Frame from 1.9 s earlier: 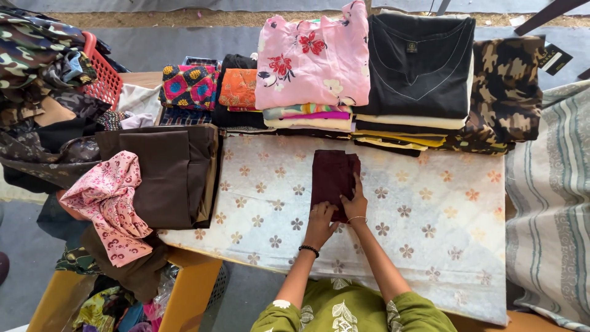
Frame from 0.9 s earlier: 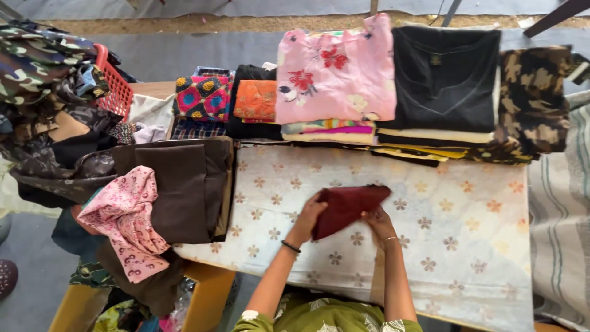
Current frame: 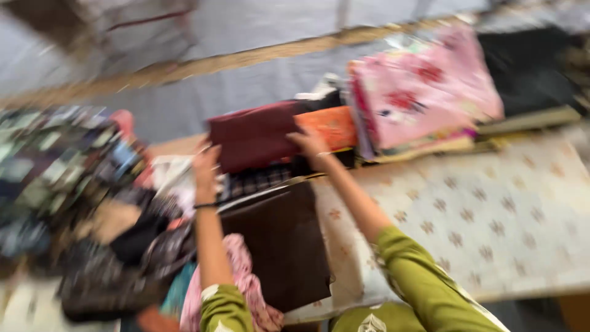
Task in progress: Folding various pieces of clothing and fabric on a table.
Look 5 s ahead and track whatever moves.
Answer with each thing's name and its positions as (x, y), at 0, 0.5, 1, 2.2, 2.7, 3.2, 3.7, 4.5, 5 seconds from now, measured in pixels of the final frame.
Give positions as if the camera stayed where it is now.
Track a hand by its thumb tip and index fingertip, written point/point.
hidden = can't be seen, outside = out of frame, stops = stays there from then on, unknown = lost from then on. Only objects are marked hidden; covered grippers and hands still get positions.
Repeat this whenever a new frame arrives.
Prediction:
folded maroon cloth: (256, 136) (250, 158) (249, 150) stops
bunch of colourful scarves: outside outside outside outside outside outside outside (223, 279) (195, 296)
black and gold spiral-print scarf: hidden hidden hidden hidden hidden hidden outside (265, 285) (246, 304)
left hand: (223, 148)/(216, 134) (221, 171)/(209, 158) (224, 230)/(226, 223) outside outside unknown
right hand: (292, 137)/(292, 128) (279, 177)/(274, 160) (334, 199)/(330, 193) (371, 230)/(365, 224) (362, 250)/(358, 245) (354, 256)/(351, 250) (358, 243)/(353, 237) (360, 236)/(353, 235) (269, 285)/(262, 270)

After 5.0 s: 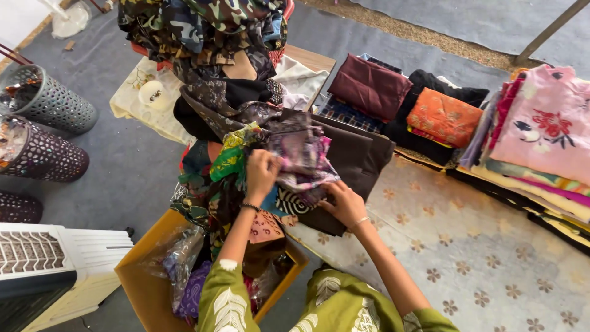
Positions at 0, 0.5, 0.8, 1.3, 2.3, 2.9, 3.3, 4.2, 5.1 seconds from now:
black and gold spiral-print scarf: (297, 199) (305, 183) (312, 183) (466, 252) outside outside outside (557, 280) (505, 276)
left hand: (284, 159)/(272, 162) (300, 153)/(299, 145) (289, 154)/(289, 150) (340, 183)/(319, 172) outside (540, 227)/(555, 219) (562, 233)/(564, 222) (427, 283)/(431, 279) (427, 259)/(416, 252)
right hand: (322, 199)/(324, 185) (306, 203)/(303, 197) (326, 201)/(327, 197) (501, 282)/(503, 283) outside outside outside outside outside

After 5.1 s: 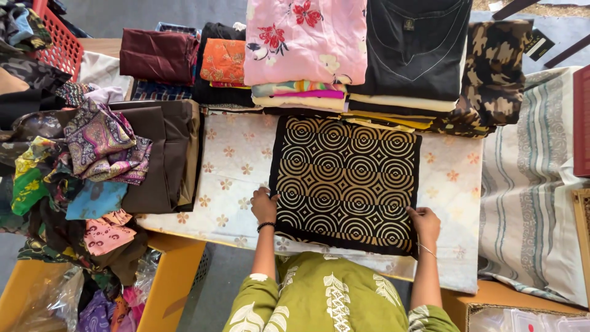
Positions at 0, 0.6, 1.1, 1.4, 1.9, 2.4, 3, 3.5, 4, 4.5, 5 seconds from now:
black and gold spiral-print scarf: (346, 184) (339, 185) (341, 184) (315, 189) (285, 186) (302, 178) (363, 169) (368, 184) (377, 178) (379, 183) (369, 180)
left hand: (279, 196)/(269, 193) (309, 236)/(309, 222) (300, 222)/(307, 217) (242, 215)/(240, 208) (210, 216)/(208, 207) (205, 193)/(199, 186) (249, 149)/(247, 138) (253, 151)/(248, 138) (267, 153)/(270, 141) (266, 153)/(267, 149) (262, 155)/(258, 152)
right hand: (408, 207)/(416, 213) (402, 213)/(414, 213) (402, 226)/(404, 226) (325, 257)/(332, 255) (329, 154)/(335, 143) (367, 143)/(367, 140) (483, 177)/(488, 175) (494, 179)/(498, 175) (498, 178)/(502, 174) (499, 178)/(504, 175) (491, 178)/(490, 181)

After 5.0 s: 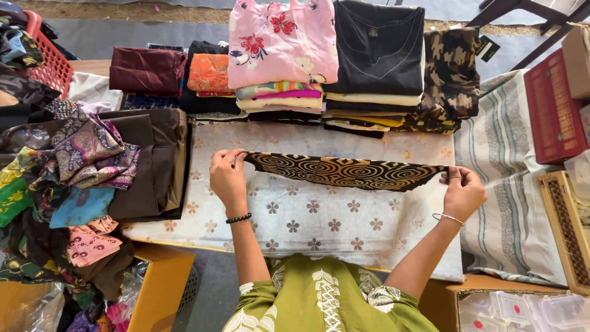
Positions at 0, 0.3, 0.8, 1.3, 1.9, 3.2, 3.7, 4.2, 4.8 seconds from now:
black and gold spiral-print scarf: (345, 172) (339, 169) (349, 148) (336, 173) (333, 192) (339, 176) (334, 168) (333, 169) (341, 189)
left hand: (244, 153)/(240, 152) (236, 154)/(234, 150) (239, 137)/(238, 132) (254, 192)/(253, 191) (256, 219)/(257, 216) (265, 164)/(268, 160) (324, 184)/(320, 170) (269, 192)/(268, 181) (259, 189)/(260, 184)
right hand: (453, 165)/(453, 168) (446, 166)/(446, 160) (471, 161)/(466, 147) (421, 195)/(424, 194) (406, 226)/(412, 224) (417, 166)/(415, 166) (330, 182)/(332, 164) (398, 192)/(401, 180) (421, 194)/(418, 194)

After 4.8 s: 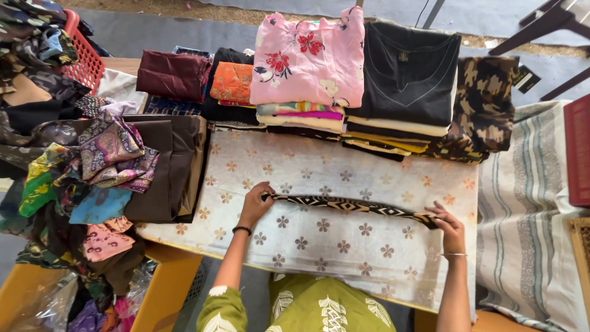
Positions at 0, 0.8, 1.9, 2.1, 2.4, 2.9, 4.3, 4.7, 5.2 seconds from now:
black and gold spiral-print scarf: (352, 206) (341, 212) (322, 212) (320, 213) (325, 213) (326, 214) (323, 207) (323, 205) (338, 209)
left hand: (271, 198)/(271, 193) (279, 201)/(267, 187) (282, 215)/(281, 196) (282, 216)/(280, 198) (281, 216)/(280, 199) (278, 214)/(278, 199) (276, 209)/(272, 196) (277, 209)/(273, 196) (301, 206)/(300, 193)
right hand: (437, 220)/(433, 219) (402, 229)/(421, 215) (361, 220)/(363, 202) (349, 219)/(356, 202) (376, 213)/(375, 200) (379, 214)/(378, 207) (354, 215)/(362, 210) (349, 210)/(359, 201) (380, 217)/(392, 214)

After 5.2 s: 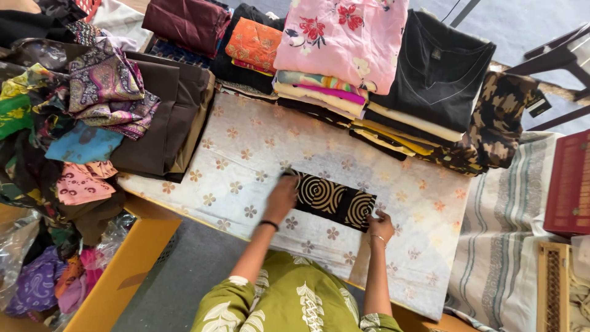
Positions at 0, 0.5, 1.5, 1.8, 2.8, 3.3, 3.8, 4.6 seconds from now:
black and gold spiral-print scarf: (330, 199) (335, 204) (341, 205) (342, 201) (329, 186) (278, 154) (237, 145) (251, 54)
left hand: (295, 191)/(297, 177) (319, 207)/(331, 194) (317, 193)/(311, 184) (312, 193)/(320, 187) (332, 201)/(329, 179) (280, 167)/(275, 149) (221, 138)/(229, 130) (208, 94)/(216, 86)
right hand: (368, 214)/(379, 212) (369, 217)/(377, 214) (366, 206)/(370, 208) (364, 209)/(374, 203) (335, 198)/(334, 184) (277, 182)/(283, 154) (244, 148)/(244, 134) (265, 47)/(264, 34)

